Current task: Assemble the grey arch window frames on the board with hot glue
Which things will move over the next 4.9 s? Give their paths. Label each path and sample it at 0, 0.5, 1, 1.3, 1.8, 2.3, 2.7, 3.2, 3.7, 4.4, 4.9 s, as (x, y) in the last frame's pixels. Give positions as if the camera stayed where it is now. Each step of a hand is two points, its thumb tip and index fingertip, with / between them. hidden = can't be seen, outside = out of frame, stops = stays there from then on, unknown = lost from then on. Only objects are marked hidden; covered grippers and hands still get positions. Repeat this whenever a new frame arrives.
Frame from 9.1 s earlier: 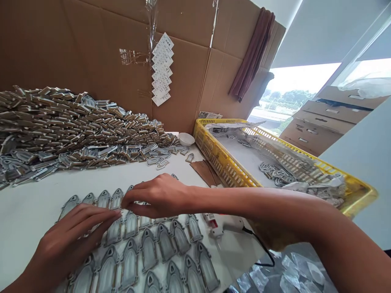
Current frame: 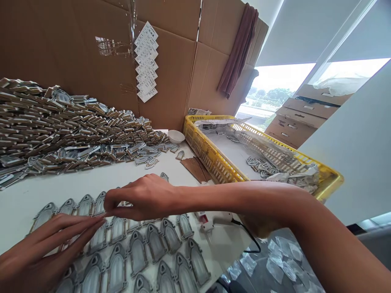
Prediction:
small stack of translucent plastic panes: (105, 216) (106, 216) (102, 219) (101, 223) (101, 224) (100, 223) (101, 223) (103, 225) (102, 225) (99, 232) (105, 225)
right hand: (108, 214)/(110, 211) (109, 214)/(111, 212) (111, 216)/(111, 214) (114, 218)/(112, 218) (113, 220)/(111, 219) (112, 220)/(112, 217) (111, 217)/(110, 217) (112, 220)/(107, 218) (110, 225)/(102, 225) (109, 227)/(104, 227) (114, 222)/(107, 222)

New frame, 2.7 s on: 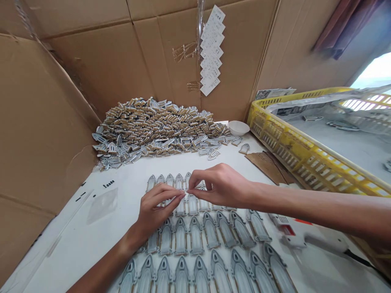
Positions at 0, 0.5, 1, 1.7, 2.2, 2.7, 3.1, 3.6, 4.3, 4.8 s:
right hand: (193, 190)/(192, 190) (192, 192)/(189, 190) (192, 196)/(187, 194) (191, 197)/(187, 196) (193, 195)/(188, 193) (194, 195)/(189, 193) (194, 199)/(187, 198) (193, 195)/(188, 194) (194, 197)/(188, 197) (194, 193)/(187, 194)

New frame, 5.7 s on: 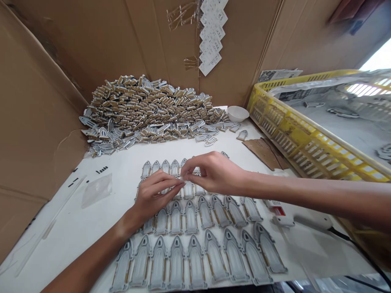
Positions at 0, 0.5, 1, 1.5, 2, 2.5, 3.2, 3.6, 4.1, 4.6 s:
small stack of translucent plastic panes: (183, 181) (183, 181) (183, 182) (183, 181) (184, 182) (184, 183) (188, 196) (189, 197) (184, 188) (142, 154)
translucent plastic window pane: hidden hidden hidden hidden hidden hidden (183, 182) (183, 183) (185, 174) (198, 157)
left hand: (181, 185)/(184, 184) (181, 185)/(184, 183) (182, 187)/(184, 186) (181, 186)/(184, 185) (183, 187)/(184, 186) (183, 187)/(185, 185) (191, 198)/(192, 199) (191, 198)/(190, 199) (186, 190)/(186, 190) (143, 152)/(146, 153)
right hand: (189, 177)/(182, 180) (189, 177)/(183, 179) (189, 178)/(182, 181) (189, 178)/(184, 179) (188, 179)/(182, 182) (190, 178)/(184, 182) (188, 181)/(180, 184) (192, 184)/(182, 189) (192, 173)/(182, 174) (202, 156)/(197, 157)

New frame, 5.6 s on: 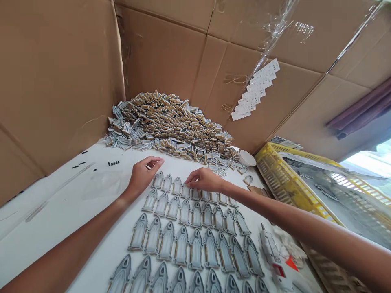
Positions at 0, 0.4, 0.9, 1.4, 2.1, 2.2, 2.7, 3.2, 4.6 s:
small stack of translucent plastic panes: (161, 162) (161, 162) (162, 162) (161, 162) (166, 163) (161, 159) (152, 157) (152, 158) (207, 148)
translucent plastic window pane: hidden hidden hidden hidden hidden (168, 158) (155, 183) (150, 197) hidden
left hand: (163, 161)/(162, 162) (163, 162)/(162, 162) (164, 162)/(163, 162) (164, 162)/(163, 163) (167, 164)/(166, 164) (162, 159)/(161, 159) (153, 155)/(152, 157) (154, 156)/(153, 157) (212, 147)/(203, 144)
right hand: (188, 186)/(186, 187) (188, 187)/(186, 187) (186, 188)/(187, 186) (186, 191)/(186, 186) (166, 161)/(166, 163) (168, 157)/(166, 159) (154, 184)/(157, 181) (148, 202)/(151, 198) (257, 208)/(253, 203)

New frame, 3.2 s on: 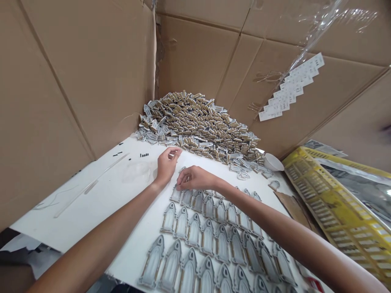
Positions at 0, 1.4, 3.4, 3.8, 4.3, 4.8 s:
white hot glue gun with red trigger: (310, 280) (310, 280) outside outside outside outside
small stack of translucent plastic panes: (179, 151) (235, 144) hidden hidden hidden hidden
left hand: (181, 150)/(180, 151) (243, 144)/(231, 141) unknown
right hand: (177, 190)/(178, 188) (288, 212)/(284, 207) outside outside outside outside

